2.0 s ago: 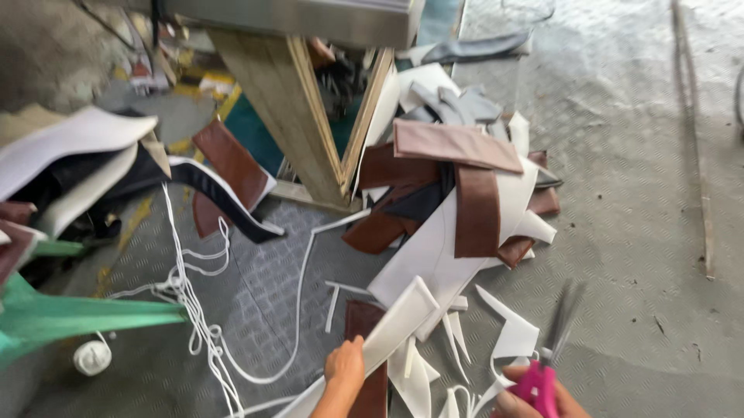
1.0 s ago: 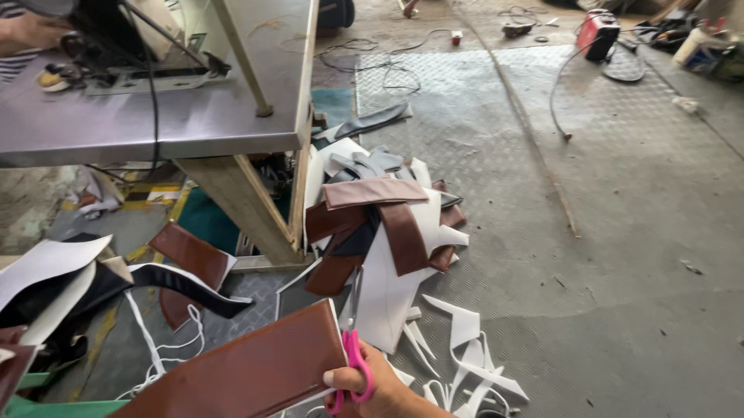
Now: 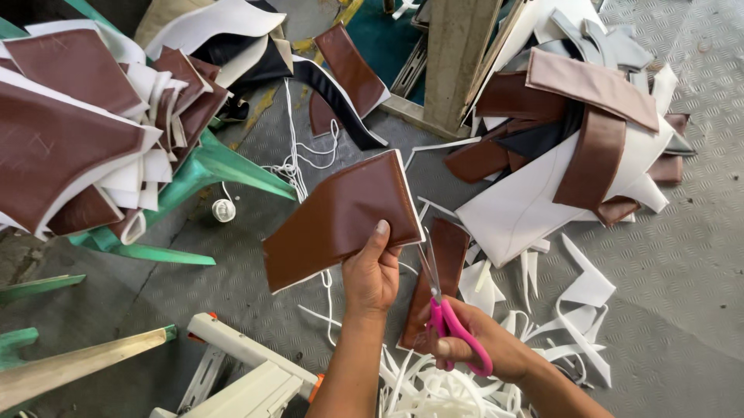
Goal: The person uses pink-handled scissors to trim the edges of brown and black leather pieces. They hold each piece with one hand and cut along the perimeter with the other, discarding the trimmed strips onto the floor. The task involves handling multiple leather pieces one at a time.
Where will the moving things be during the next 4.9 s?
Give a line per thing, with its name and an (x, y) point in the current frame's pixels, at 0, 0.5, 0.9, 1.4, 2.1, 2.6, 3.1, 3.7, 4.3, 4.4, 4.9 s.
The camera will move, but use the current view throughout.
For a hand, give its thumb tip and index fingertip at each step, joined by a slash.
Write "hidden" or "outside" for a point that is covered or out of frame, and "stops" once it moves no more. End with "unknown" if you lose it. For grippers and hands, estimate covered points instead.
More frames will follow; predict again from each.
pink-handled scissors: (439, 307) (438, 298) (440, 296) (444, 294) (461, 286) (474, 273) (480, 267) (455, 315) (456, 301) stops
long brown leather piece with white foam backing: (341, 221) (379, 222) (377, 225) (381, 225) (404, 240) (417, 249) (426, 252) (351, 237) (363, 248) stops
left hand: (383, 225)/(368, 204) (393, 243)/(380, 220) (392, 244)/(379, 223) (395, 245)/(382, 225) (419, 263)/(413, 244) (433, 272)/(436, 261) (442, 279)/(447, 270) (350, 269)/(346, 232) (357, 278)/(360, 246) stops
right hand: (438, 345)/(421, 321) (436, 339)/(420, 316) (446, 340)/(423, 318) (439, 334)/(428, 319) (449, 313)/(440, 302) (461, 298)/(453, 289) (463, 286)/(459, 281) (497, 358)/(445, 345) (478, 344)/(448, 330) (475, 342)/(451, 330) (462, 337)/(450, 326)

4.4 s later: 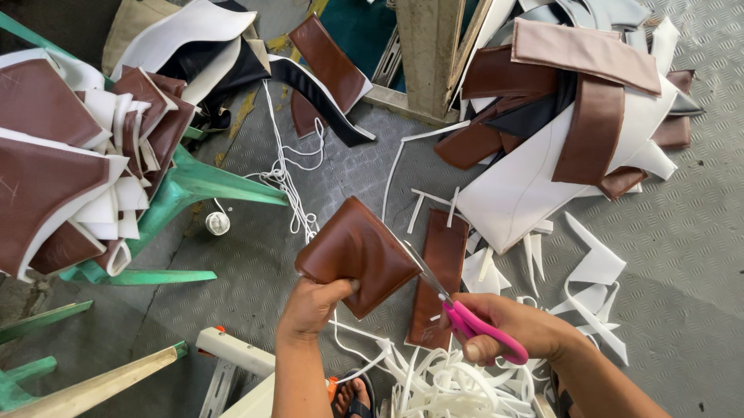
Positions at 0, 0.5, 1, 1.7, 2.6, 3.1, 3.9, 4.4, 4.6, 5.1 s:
pink-handled scissors: (449, 304) (448, 301) (448, 295) (450, 295) (464, 331) (470, 301) (466, 302) (466, 299) (470, 300) (478, 304)
long brown leather piece with white foam backing: (355, 254) (352, 250) (369, 255) (374, 257) (361, 245) (338, 227) (344, 233) (347, 233) (356, 234) (360, 238)
left hand: (351, 283)/(352, 252) (352, 283)/(352, 253) (365, 288)/(368, 257) (367, 290)/(373, 262) (293, 242)/(338, 231) (316, 243)/(303, 217) (312, 237)/(296, 210) (319, 236)/(299, 208) (338, 238)/(317, 209) (343, 241)/(327, 215)
right hand: (470, 349)/(449, 332) (458, 342)/(448, 327) (461, 338)/(449, 322) (474, 337)/(440, 321) (498, 389)/(472, 357) (486, 350)/(458, 327) (476, 342)/(445, 312) (468, 340)/(445, 312) (465, 336)/(432, 297) (463, 332)/(438, 302)

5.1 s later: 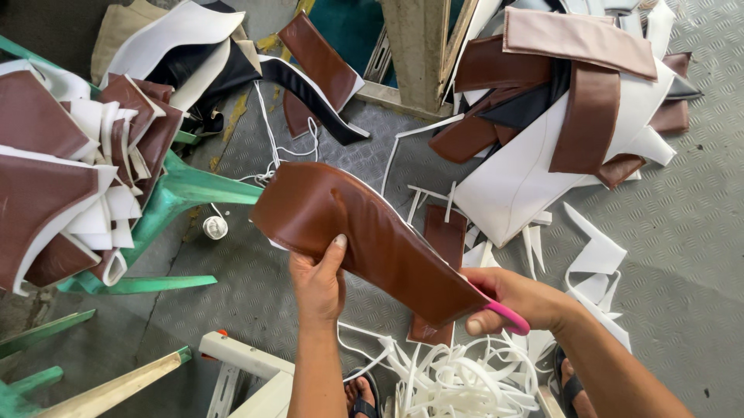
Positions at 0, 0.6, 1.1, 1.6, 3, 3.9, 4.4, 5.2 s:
pink-handled scissors: (482, 300) (464, 284) (462, 280) (462, 278) (460, 286) (461, 281) (462, 279) (461, 296)
long brown leather piece with white foam backing: (360, 236) (363, 232) (365, 232) (373, 234) (374, 238) (383, 239) (396, 252) (394, 279)
left hand: (343, 240)/(326, 214) (345, 239)/(337, 220) (350, 241)/(341, 221) (364, 245)/(351, 222) (363, 246)/(357, 231) (372, 249)/(366, 230) (382, 256)/(378, 234) (327, 246)/(346, 225)
right hand: (467, 329)/(441, 299) (479, 331)/(441, 300) (467, 320)/(453, 308) (478, 319)/(441, 301) (469, 329)/(437, 308) (469, 319)/(436, 305) (472, 314)/(431, 299) (463, 350)/(431, 318)

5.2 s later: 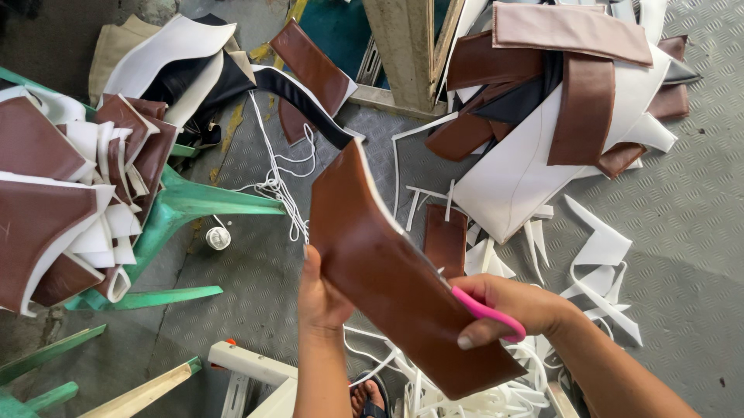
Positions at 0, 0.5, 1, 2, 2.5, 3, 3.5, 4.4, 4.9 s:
pink-handled scissors: (456, 291) (450, 287) (452, 286) (454, 276) (453, 278) (452, 271) (451, 268) (446, 273) (440, 278)
long brown leather piece with white foam backing: (389, 279) (364, 251) (367, 250) (383, 250) (385, 253) (395, 254) (396, 253) (388, 260) (387, 267)
left hand: (322, 250)/(341, 227) (340, 248)/(333, 226) (345, 248)/(339, 227) (378, 260)/(374, 237) (377, 259)/(373, 236) (389, 261)/(386, 240) (400, 274)/(401, 252) (360, 249)/(368, 234) (372, 252)/(369, 236)
right hand: (459, 345)/(428, 315) (458, 334)/(423, 309) (467, 331)/(419, 299) (464, 316)/(430, 294) (464, 317)/(425, 291) (455, 306)/(434, 292) (453, 303)/(451, 294) (439, 303)/(437, 301) (436, 314)/(418, 296)

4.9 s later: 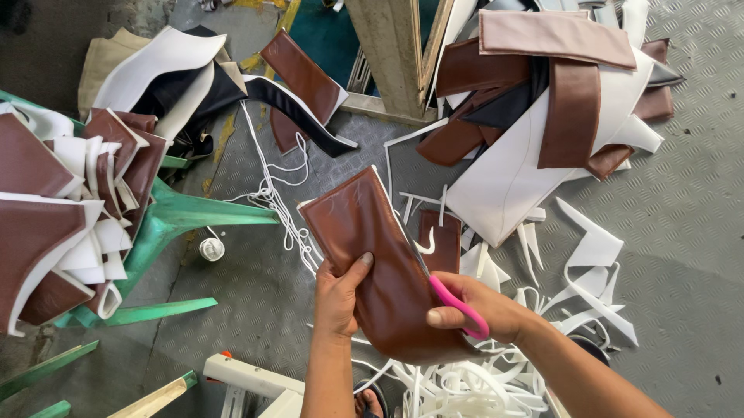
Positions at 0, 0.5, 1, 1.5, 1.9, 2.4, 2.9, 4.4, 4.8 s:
pink-handled scissors: (434, 280) (434, 272) (435, 272) (433, 290) (467, 332) (600, 360) (536, 378) (522, 371) (506, 366)
long brown leather piece with white foam backing: (381, 271) (385, 270) (387, 273) (384, 284) (405, 344) (522, 368) (465, 383) (464, 407) (458, 413)
left hand: (366, 256)/(363, 240) (372, 256)/(369, 242) (376, 259)/(373, 244) (335, 241)/(268, 222) (354, 306)/(361, 286) (479, 308)/(484, 293) (449, 316)/(454, 280) (420, 338)/(401, 321) (424, 349)/(402, 327)
right hand: (429, 316)/(412, 298) (427, 307)/(413, 290) (426, 307)/(409, 288) (426, 336)/(413, 309) (484, 383)/(449, 359) outside/(556, 379) outside/(484, 385) outside/(481, 387) outside/(459, 382)

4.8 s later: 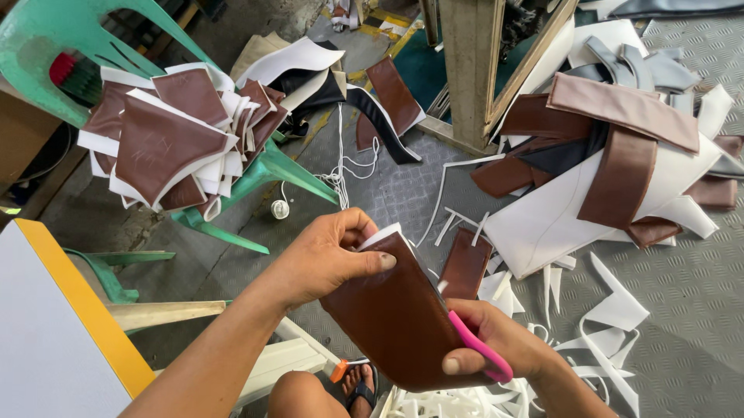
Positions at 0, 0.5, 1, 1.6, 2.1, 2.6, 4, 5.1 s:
pink-handled scissors: (453, 317) (449, 316) (446, 313) (442, 310) (481, 280) (479, 320) (464, 321) (460, 324)
long brown leather piece with white foam backing: (398, 317) (393, 323) (391, 323) (394, 319) (423, 278) (370, 254) (389, 284) (397, 302)
left hand: (388, 261)/(380, 249) (390, 270)/(383, 261) (392, 264)/(386, 259) (402, 281)/(394, 275) (411, 257)/(422, 246) (362, 245)/(370, 225) (378, 265)/(370, 257) (391, 276)/(372, 270)
right hand: (446, 366)/(418, 328) (457, 370)/(409, 315) (440, 362)/(415, 326) (429, 360)/(412, 323) (443, 305)/(434, 273) (526, 377)/(477, 351) (495, 377)/(451, 347) (478, 377)/(438, 345)

